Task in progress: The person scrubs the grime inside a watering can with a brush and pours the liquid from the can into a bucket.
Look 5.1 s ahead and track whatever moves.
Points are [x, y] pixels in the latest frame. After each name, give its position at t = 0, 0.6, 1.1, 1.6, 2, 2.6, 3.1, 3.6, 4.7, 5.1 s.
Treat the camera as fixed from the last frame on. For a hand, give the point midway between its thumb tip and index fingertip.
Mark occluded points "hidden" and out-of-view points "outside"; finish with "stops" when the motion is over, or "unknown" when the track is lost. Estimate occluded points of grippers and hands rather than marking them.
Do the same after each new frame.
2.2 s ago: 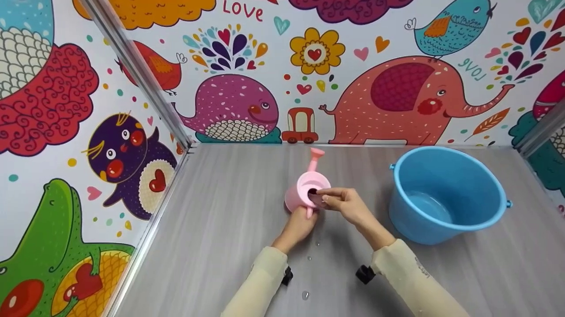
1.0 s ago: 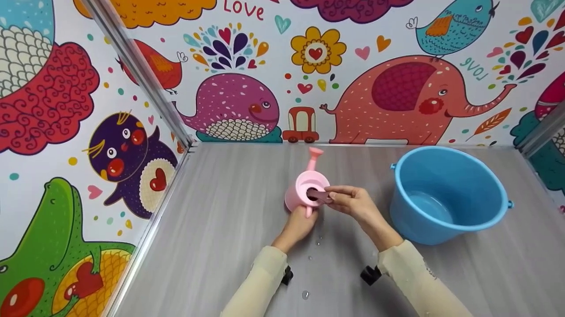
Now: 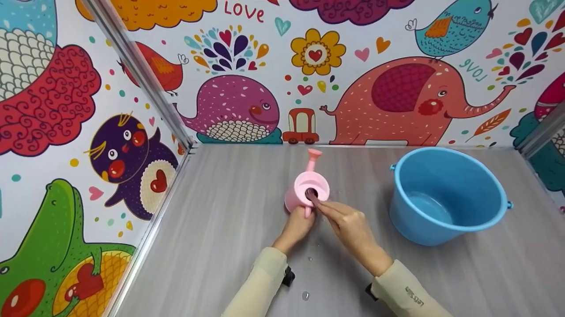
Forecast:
small mauve scrub brush: [315, 200] [316, 197] [317, 199] [318, 203] [319, 196] [314, 193] [314, 193] [312, 193] [317, 186] [317, 189]
right hand: [320, 214] [318, 208] [320, 211] [321, 216] [322, 194] [322, 193] [320, 191] [310, 201] [313, 191] [314, 193]

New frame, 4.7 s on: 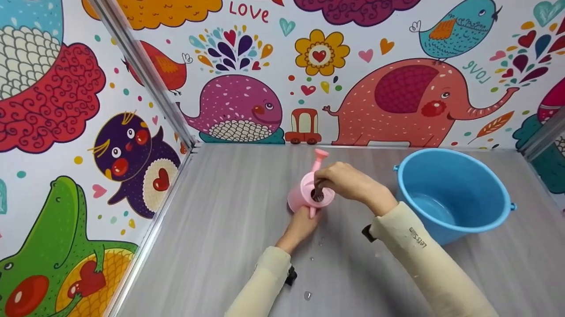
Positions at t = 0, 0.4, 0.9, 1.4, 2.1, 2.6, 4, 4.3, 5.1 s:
small mauve scrub brush: [320, 186] [320, 189] [321, 190] [324, 186] [323, 191] [330, 189] [329, 196] [321, 195] [319, 199]
right hand: [316, 191] [317, 193] [318, 196] [324, 187] [321, 197] [331, 190] [333, 196] [319, 200] [329, 208]

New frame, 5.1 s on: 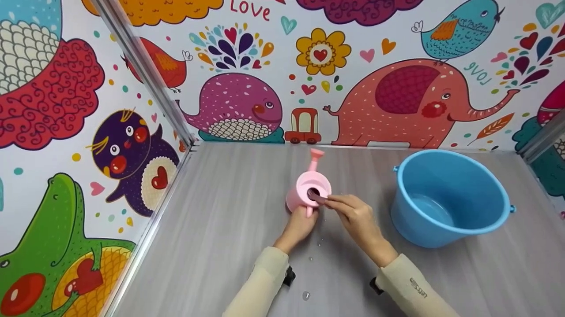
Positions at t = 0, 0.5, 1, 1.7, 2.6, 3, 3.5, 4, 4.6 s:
right hand: [328, 208] [333, 218] [321, 206] [319, 201] [321, 199] [330, 196] [326, 206] [322, 205] [323, 203]

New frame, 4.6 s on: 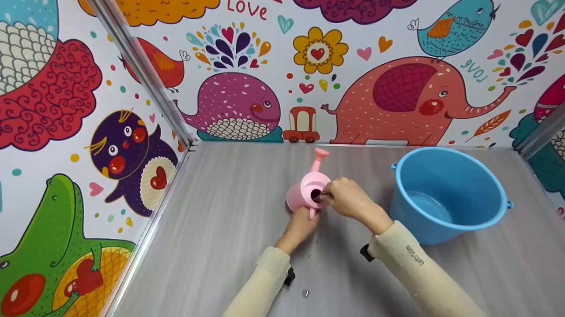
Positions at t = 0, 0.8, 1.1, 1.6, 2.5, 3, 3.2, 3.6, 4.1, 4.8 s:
small mauve scrub brush: [321, 195] [327, 192] [321, 196] [318, 192] [316, 189] [316, 191] [318, 192] [326, 196] [327, 195] [310, 186]
left hand: [316, 219] [314, 219] [313, 219] [314, 217] [316, 211] [315, 214] [314, 217] [314, 217] [313, 216] [311, 205]
right hand: [321, 201] [328, 196] [322, 201] [322, 196] [315, 194] [318, 197] [321, 196] [328, 200] [328, 199] [306, 190]

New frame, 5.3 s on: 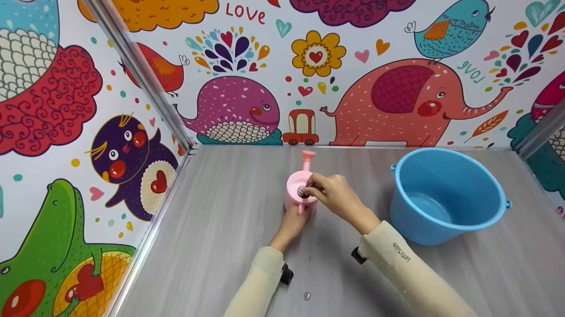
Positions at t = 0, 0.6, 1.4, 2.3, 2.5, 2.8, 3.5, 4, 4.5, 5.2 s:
right hand: [304, 194] [308, 204] [319, 196] [316, 198] [313, 195] stops

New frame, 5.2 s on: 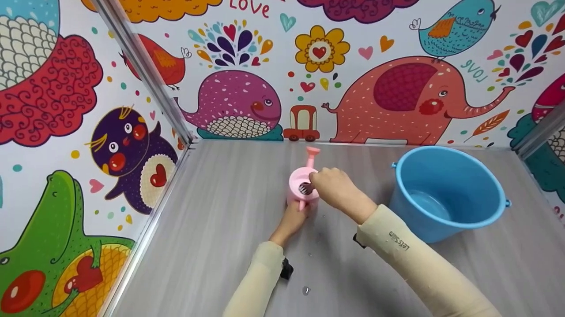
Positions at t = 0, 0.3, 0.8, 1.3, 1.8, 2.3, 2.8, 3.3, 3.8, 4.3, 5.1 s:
pink watering can: [303, 185] [304, 185] [304, 186] [303, 186] [303, 186] [302, 186] [302, 186] [302, 186] [302, 186] [301, 185] [318, 149]
small mauve scrub brush: [310, 187] [310, 187] [311, 186] [313, 168] [341, 165] [359, 197] [352, 208] stops
blue plastic bucket: [446, 193] [446, 193] [446, 193] [446, 193] [446, 193] [446, 193] [446, 193] [446, 193] [446, 193] [439, 192] [412, 192]
right hand: [314, 189] [314, 188] [313, 187] [316, 164] [345, 167] [363, 209] [351, 232] [360, 210] [461, 192] [474, 205] [443, 205]

